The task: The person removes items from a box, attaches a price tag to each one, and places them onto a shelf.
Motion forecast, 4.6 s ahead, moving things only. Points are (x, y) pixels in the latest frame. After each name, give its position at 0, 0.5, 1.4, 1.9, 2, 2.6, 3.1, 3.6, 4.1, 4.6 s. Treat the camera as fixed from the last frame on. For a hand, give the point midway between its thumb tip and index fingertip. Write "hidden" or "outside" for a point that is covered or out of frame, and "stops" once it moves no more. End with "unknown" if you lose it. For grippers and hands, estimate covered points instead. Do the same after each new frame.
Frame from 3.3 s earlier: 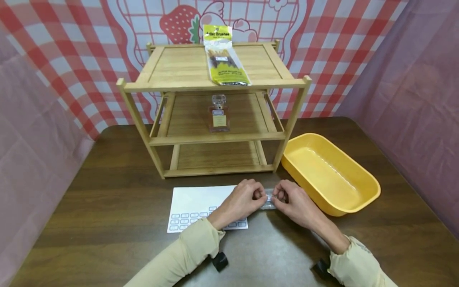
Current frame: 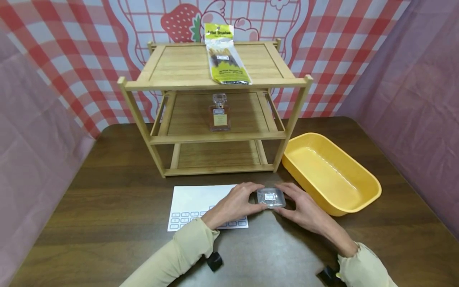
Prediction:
small clear plastic case: (271, 198) (270, 196) (265, 190) (259, 186) (258, 184) (253, 179) (250, 173) (247, 170) (246, 168) (243, 165)
white price sticker with blue border: (270, 196) (270, 194) (263, 188) (257, 184) (257, 183) (251, 177) (249, 172) (246, 168) (244, 165) (243, 164)
left hand: (269, 195) (268, 192) (242, 176) (217, 169) (212, 168) (189, 162) (174, 154) (158, 147) (147, 139) (148, 134)
right hand: (278, 196) (279, 195) (274, 190) (268, 186) (267, 184) (262, 179) (259, 174) (256, 170) (254, 168) (252, 166)

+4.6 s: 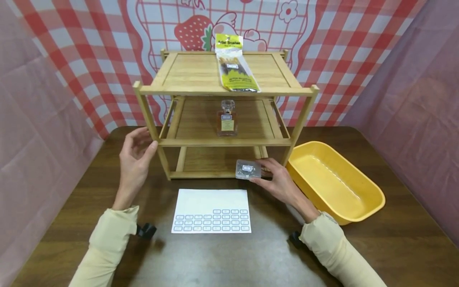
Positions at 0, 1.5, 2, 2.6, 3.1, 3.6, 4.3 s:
small clear plastic case: (248, 170) (238, 162) (232, 161) (227, 160) stops
white price sticker with blue border: (247, 168) (237, 160) (231, 159) (226, 158) stops
right hand: (257, 171) (247, 162) (240, 160) (236, 158) stops

